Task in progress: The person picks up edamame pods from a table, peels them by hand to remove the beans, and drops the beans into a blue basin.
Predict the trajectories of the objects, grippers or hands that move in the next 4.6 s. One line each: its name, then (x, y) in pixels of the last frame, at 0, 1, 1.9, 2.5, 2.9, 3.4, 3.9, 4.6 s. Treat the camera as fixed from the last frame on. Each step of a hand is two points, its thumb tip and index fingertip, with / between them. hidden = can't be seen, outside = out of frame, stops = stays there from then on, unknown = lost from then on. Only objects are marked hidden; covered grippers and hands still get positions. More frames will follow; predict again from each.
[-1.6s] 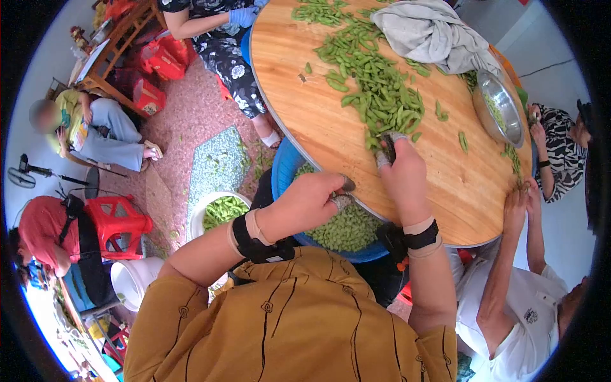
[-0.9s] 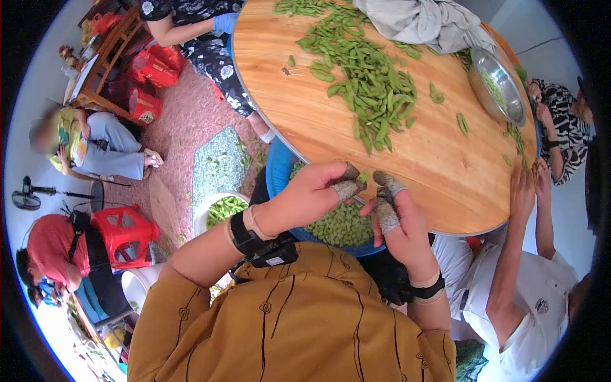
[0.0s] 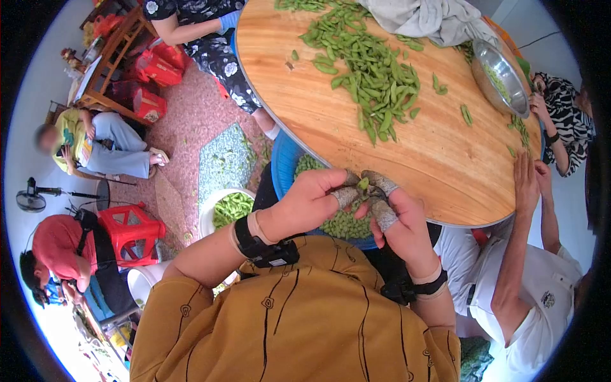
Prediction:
green edamame pod: (364, 184) (357, 187) (350, 209) (348, 214) (356, 212) (358, 211) hidden hidden
left hand: (354, 194)/(362, 194) (346, 204)/(344, 196) (336, 222)/(338, 218) (340, 222)/(339, 230) (341, 201)/(341, 222) (343, 212)/(347, 226) (253, 218)/(237, 209) (353, 170)/(350, 162)
right hand: (378, 209)/(365, 181) (371, 208)/(358, 199) (353, 219)/(361, 202) (354, 213)/(354, 216) (355, 222)/(355, 205) (349, 221)/(353, 208) (388, 149)/(398, 140) (394, 125)/(404, 121)

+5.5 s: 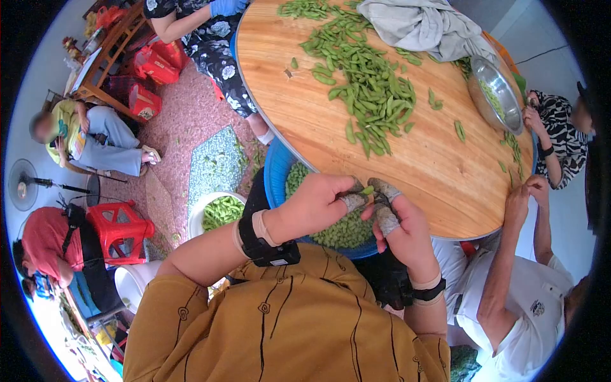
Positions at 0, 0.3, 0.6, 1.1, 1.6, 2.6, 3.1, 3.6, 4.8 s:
green edamame pod: (367, 191) (364, 199) (352, 211) (350, 208) (319, 213) hidden hidden hidden hidden
green edamame pod: hidden hidden hidden hidden hidden (390, 141) (375, 202) (361, 191) (339, 214)
left hand: (353, 201)/(357, 197) (351, 203)/(353, 194) (337, 220)/(338, 208) (339, 220)/(345, 223) (312, 226)/(311, 230) (249, 228)/(241, 215) (362, 205)/(368, 202) (349, 201)/(354, 196) (326, 208)/(329, 216)
right hand: (381, 215)/(371, 187) (377, 215)/(366, 193) (368, 224)/(357, 214) (368, 233)/(357, 218) (346, 230)/(352, 218) (393, 147)/(399, 137) (381, 188)/(378, 182) (377, 221)/(373, 193) (344, 228)/(343, 215)

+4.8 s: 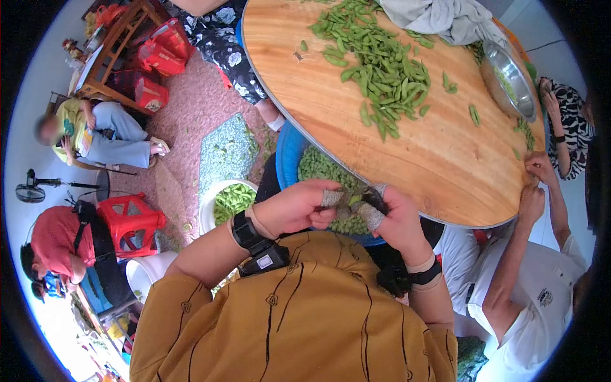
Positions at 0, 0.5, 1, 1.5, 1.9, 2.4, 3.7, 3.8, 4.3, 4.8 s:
green edamame pod: hidden hidden (402, 150) (369, 163) (373, 178) (365, 193) hidden hidden hidden hidden
green edamame pod: hidden hidden hidden hidden hidden hidden (389, 126) (393, 127) (380, 200) (387, 201)
left hand: (341, 194)/(346, 201) (279, 206)/(273, 197) (329, 177)/(325, 169) (360, 171)/(363, 182) (365, 187)/(365, 187) (350, 187)/(367, 215) (218, 211)/(209, 213) (226, 206)/(217, 209) (313, 212)/(316, 203) (320, 207)/(320, 201)
right hand: (360, 214)/(359, 200) (358, 199)/(363, 188) (402, 165)/(405, 149) (388, 198)/(389, 167) (387, 203)/(377, 178) (367, 212)/(364, 191) (399, 133)/(400, 121) (399, 134)/(401, 121) (383, 199)/(384, 191) (392, 204)/(391, 195)

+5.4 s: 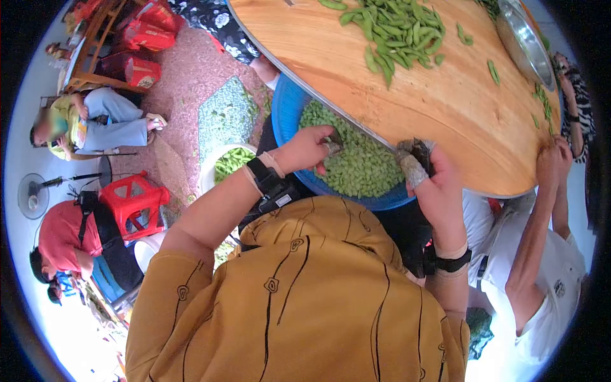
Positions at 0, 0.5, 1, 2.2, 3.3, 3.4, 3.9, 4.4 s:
green edamame pod: (399, 158) (386, 161) (379, 164) (366, 153) hidden hidden hidden hidden
green edamame pod: (370, 59) (370, 59) (370, 59) (370, 59) (367, 65) (371, 87) (375, 126) (381, 135)
left hand: (329, 150)/(337, 147) (220, 170)/(232, 145) (364, 168)/(367, 182) (347, 143)/(358, 153) (271, 148)/(262, 142) (302, 130)/(299, 120) (360, 135)/(363, 146) (357, 147)/(354, 138)
right hand: (405, 162)/(402, 153) (391, 165)/(387, 164) (389, 173)/(380, 163) (377, 176)/(371, 146) (374, 75)/(383, 64) (378, 96)/(386, 81) (394, 163)/(389, 130) (396, 151)/(382, 130)

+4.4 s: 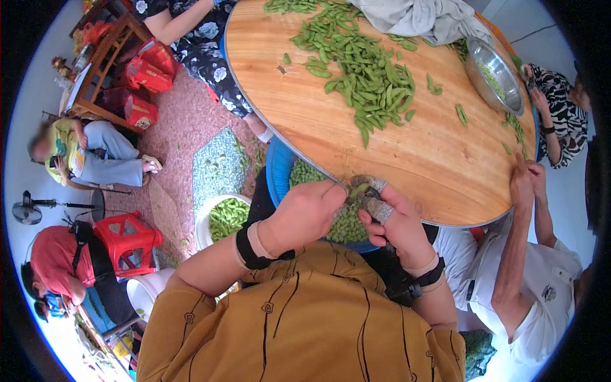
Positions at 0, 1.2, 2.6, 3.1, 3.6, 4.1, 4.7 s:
green edamame pod: (359, 190) (329, 242) hidden hidden hidden hidden hidden
green edamame pod: (365, 137) (365, 137) (360, 132) (347, 171) (346, 181) (349, 196) (348, 200)
left hand: (340, 201)/(337, 194) (312, 246)/(315, 243) (287, 210)/(278, 201) (337, 188)/(341, 176) (329, 200)/(340, 196) (331, 201)/(336, 194) (327, 216)/(330, 207)
right hand: (371, 203)/(358, 187) (340, 243)/(345, 231) (366, 140)/(376, 131) (366, 194)/(365, 185) (362, 202)/(355, 188) (362, 210)/(350, 194) (363, 221)/(349, 210)

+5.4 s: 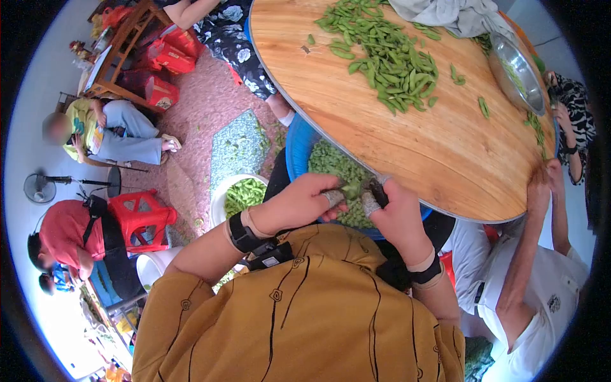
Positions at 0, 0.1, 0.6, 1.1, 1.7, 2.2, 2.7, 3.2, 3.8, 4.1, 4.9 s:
green edamame pod: (351, 190) (337, 185) hidden hidden hidden hidden hidden hidden hidden hidden hidden
green edamame pod: hidden hidden hidden hidden (432, 122) (394, 184) (381, 175) (373, 183) (341, 185) hidden hidden
green edamame pod: hidden hidden hidden hidden hidden hidden (421, 75) (421, 75) (421, 75) (422, 74) (385, 160)
left hand: (338, 202)/(344, 203) (332, 193)/(332, 196) (352, 218)/(354, 213) (254, 196)/(245, 188) (334, 186)/(333, 176) (368, 196)/(373, 189) (368, 187)/(375, 186) (358, 193)/(356, 199) (334, 191)/(327, 199) (258, 197)/(250, 190) (369, 174)/(381, 180)
right hand: (367, 199)/(373, 187) (366, 203)/(374, 191) (370, 212)/(371, 206) (374, 192)/(381, 184) (435, 131)/(446, 132) (402, 193)/(403, 175) (393, 205)/(383, 172) (381, 200)/(369, 184) (396, 173)/(400, 160) (424, 85)/(435, 85) (395, 175)/(388, 159)

